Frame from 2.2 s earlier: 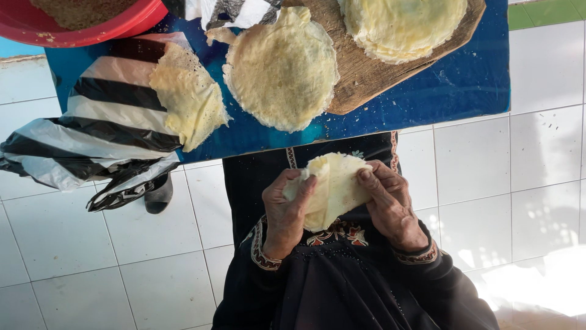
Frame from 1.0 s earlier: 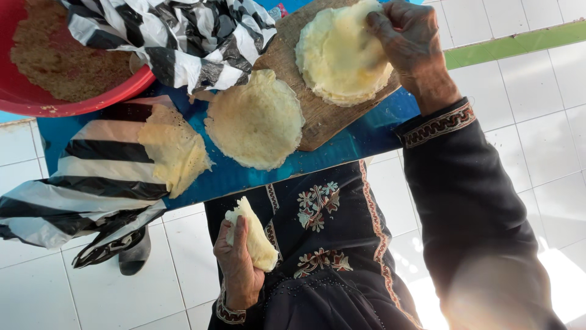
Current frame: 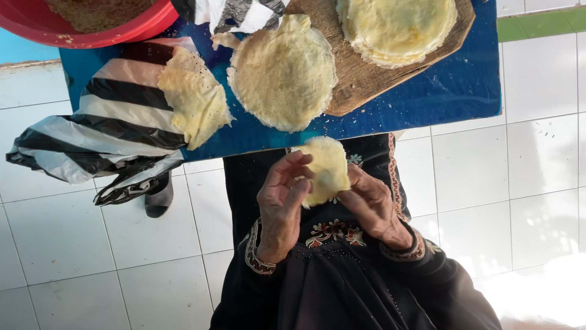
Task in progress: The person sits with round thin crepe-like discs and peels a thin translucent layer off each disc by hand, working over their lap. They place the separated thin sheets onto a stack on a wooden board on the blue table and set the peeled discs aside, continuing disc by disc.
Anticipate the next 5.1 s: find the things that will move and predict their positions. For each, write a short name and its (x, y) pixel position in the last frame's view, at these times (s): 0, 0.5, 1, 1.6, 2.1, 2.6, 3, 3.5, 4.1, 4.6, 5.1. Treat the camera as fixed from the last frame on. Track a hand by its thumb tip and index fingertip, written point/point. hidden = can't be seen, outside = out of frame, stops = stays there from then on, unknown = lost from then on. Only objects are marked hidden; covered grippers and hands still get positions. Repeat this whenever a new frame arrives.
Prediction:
thin translucent crepe sheet: hidden hidden hidden hidden hidden hidden hidden hidden hidden (338, 192) (417, 166)
pale round crepe: (322, 171) (341, 198) (337, 187) (340, 189) (334, 177) (338, 176) (344, 176) (335, 180) (330, 179) (304, 191) (268, 198)
left hand: (306, 180)/(299, 150) (330, 198)/(326, 173) (300, 189)/(312, 179) (345, 206)/(329, 190) (344, 194)/(332, 181) (338, 191)/(330, 182) (332, 191)/(333, 181) (333, 194)/(328, 185) (310, 177)/(319, 170) (274, 176)/(285, 173) (243, 178)/(253, 174)
right hand: (346, 196)/(335, 187) (365, 188)/(351, 188) (372, 174)/(361, 169) (353, 185)/(337, 182) (345, 191)/(341, 177) (347, 190)/(344, 175) (348, 194)/(355, 170) (342, 194)/(337, 182) (351, 184)/(342, 175) (365, 180)/(356, 175) (444, 157)/(436, 147)

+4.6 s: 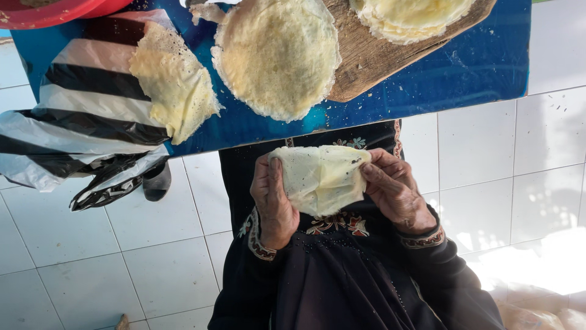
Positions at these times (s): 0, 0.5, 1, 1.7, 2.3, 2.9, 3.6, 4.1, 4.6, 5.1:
thin translucent crepe sheet: (341, 178) (428, 151) outside outside outside outside hidden hidden hidden hidden
pale round crepe: (304, 180) (267, 187) (265, 178) (279, 181) (330, 167) outside outside stops
round golden crepe disc: (276, 57) (276, 57) (276, 57) (276, 57) (276, 57) (276, 57) (276, 57) (279, 97) (303, 165) (343, 157)
left hand: (272, 163)/(283, 160) (239, 165)/(250, 161) (246, 160)/(257, 159) (269, 165)/(276, 161) (301, 154)/(313, 148) (305, 160)/(309, 146) (308, 167)/(311, 157) (278, 159)/(283, 130) (286, 175)/(294, 153) (302, 174)/(282, 151)
right hand: (369, 166)/(360, 160) (459, 142)/(450, 130) outside outside (354, 166)/(349, 165) outside (370, 51)/(340, 34) (326, 125)/(311, 117) (360, 168)/(368, 136) (348, 172)/(354, 162)

